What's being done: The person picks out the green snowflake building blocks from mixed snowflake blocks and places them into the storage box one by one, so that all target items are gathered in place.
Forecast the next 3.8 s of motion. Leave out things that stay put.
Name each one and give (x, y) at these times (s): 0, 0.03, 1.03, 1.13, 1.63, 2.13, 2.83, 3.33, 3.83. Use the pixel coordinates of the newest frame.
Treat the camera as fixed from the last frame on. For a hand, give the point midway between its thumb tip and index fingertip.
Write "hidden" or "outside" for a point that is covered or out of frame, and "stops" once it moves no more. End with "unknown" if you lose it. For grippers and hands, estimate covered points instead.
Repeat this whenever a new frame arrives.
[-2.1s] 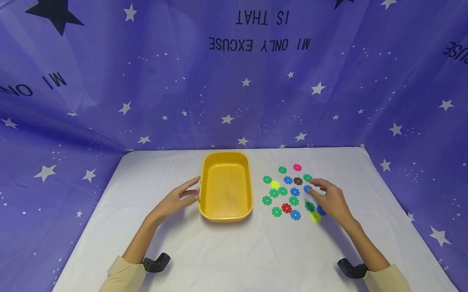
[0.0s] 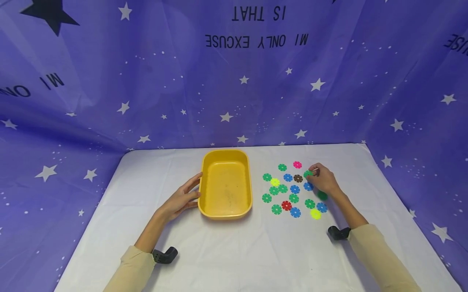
green snowflake block: (308, 174) (308, 174) (253, 179) (246, 179) (220, 191) (212, 200) (211, 205) stops
right hand: (308, 174) (308, 174) (253, 176) (246, 177) (219, 189) (212, 199) (210, 204) (211, 203) (238, 178)

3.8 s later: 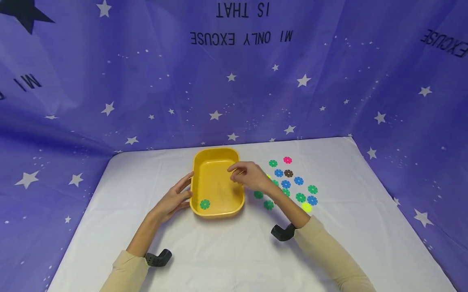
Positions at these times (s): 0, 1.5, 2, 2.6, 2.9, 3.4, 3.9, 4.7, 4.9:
green snowflake block: (273, 163) (274, 162) (267, 162) (228, 172) (213, 181) (208, 188) (206, 192) stops
right hand: (229, 175) (274, 162) (267, 160) (229, 172) (213, 181) (207, 188) stops

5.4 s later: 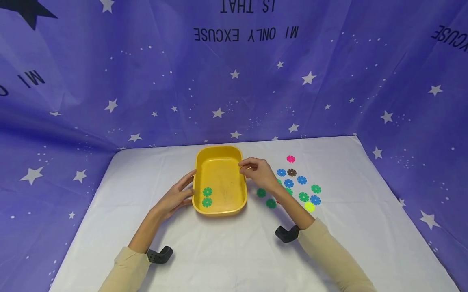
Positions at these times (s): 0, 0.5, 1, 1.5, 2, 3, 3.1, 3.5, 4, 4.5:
green snowflake block: (261, 172) (261, 172) (261, 172) (260, 169) (237, 168) (207, 179) (206, 179) stops
right hand: (239, 169) (262, 169) (260, 172) (260, 168) (237, 166) (207, 177) stops

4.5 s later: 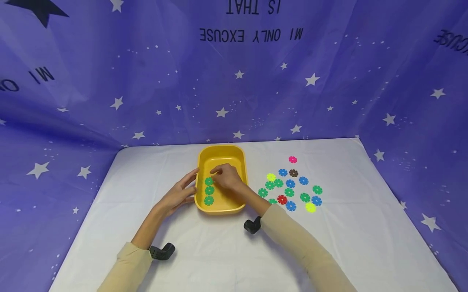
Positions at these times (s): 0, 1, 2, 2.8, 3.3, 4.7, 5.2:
green snowflake block: (263, 192) (263, 192) (263, 193) (263, 180) (244, 162) (211, 166) (210, 170)
right hand: (211, 176) (259, 183) (261, 194) (262, 180) (242, 162) (210, 164) (209, 169)

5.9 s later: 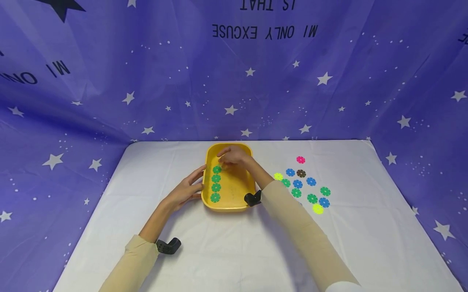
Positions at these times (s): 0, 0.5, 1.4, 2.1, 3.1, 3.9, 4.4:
green snowflake block: (279, 203) (279, 203) (279, 203) (279, 203) (258, 175) (229, 154) (222, 156)
right hand: (217, 160) (240, 157) (279, 201) (279, 205) (257, 174) (228, 153) (221, 155)

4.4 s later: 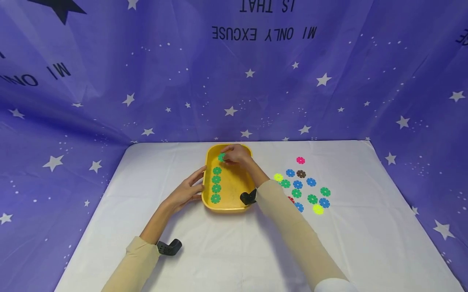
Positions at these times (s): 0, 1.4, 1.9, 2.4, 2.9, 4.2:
right hand: (221, 156) (220, 157) (229, 151) (262, 160) (278, 183) (273, 182)

